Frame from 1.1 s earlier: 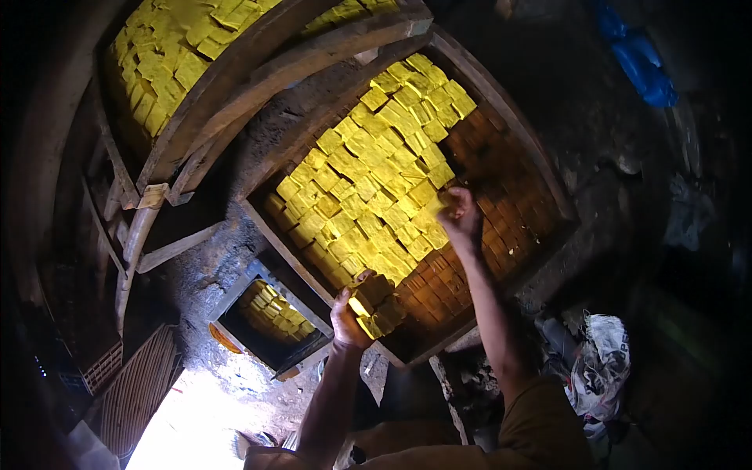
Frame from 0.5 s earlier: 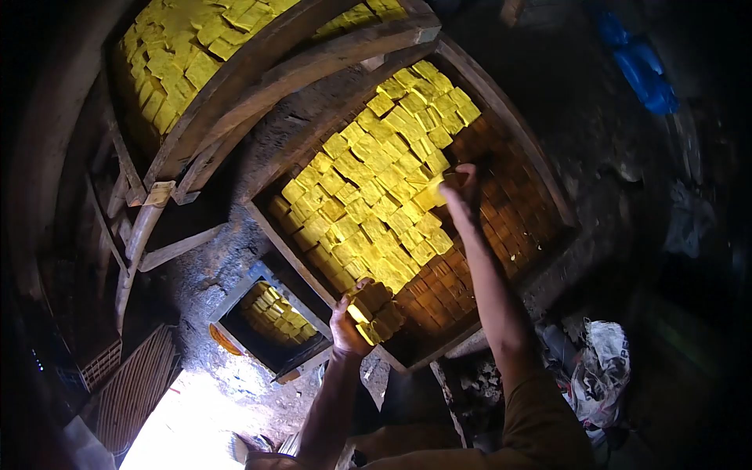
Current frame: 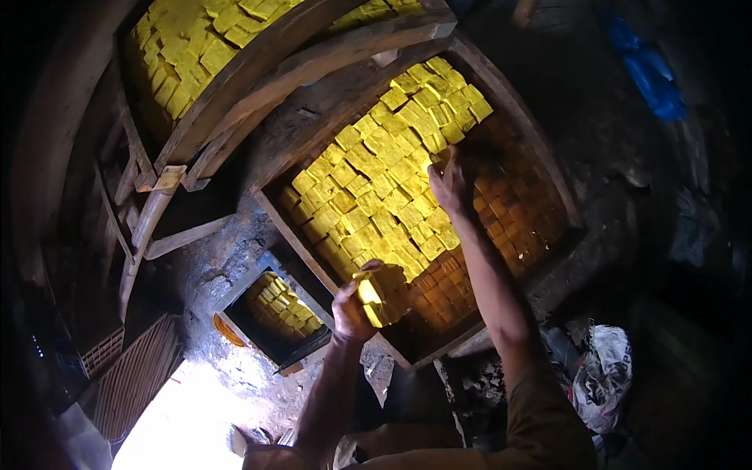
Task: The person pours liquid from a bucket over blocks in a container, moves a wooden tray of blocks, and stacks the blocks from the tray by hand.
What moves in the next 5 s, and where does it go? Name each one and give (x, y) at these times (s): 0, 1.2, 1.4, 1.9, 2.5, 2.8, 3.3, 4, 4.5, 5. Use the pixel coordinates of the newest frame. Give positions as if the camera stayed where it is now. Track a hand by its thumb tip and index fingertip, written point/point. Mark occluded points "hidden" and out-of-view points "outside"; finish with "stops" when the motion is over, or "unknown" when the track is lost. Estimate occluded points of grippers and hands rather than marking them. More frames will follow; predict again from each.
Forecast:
large stack of yellow blocks: (383, 295) (393, 316) (387, 319) (382, 326) (378, 329) (372, 336) (339, 366) (263, 414) (262, 414) (262, 394)
small bunch of yellow blocks: hidden (447, 248) (436, 224) (441, 209) (440, 187) (430, 171) (436, 176) (259, 343) hidden hidden
left hand: (353, 281)/(381, 261) (372, 297)/(392, 290) (366, 302)/(387, 293) (357, 310)/(377, 302) (347, 320)/(376, 310) (345, 328)/(376, 311) (322, 355)/(347, 338) (251, 411)/(263, 395) (252, 414)/(261, 397) (257, 377)/(264, 371)
right hand: (435, 163)/(450, 144) (444, 243)/(449, 233) (441, 230)/(446, 218) (440, 218)/(448, 199) (438, 189)/(448, 170) (434, 169)/(442, 155) (442, 173)/(433, 159) (266, 350)/(254, 339) (280, 338)/(265, 332) (264, 405)/(242, 397)

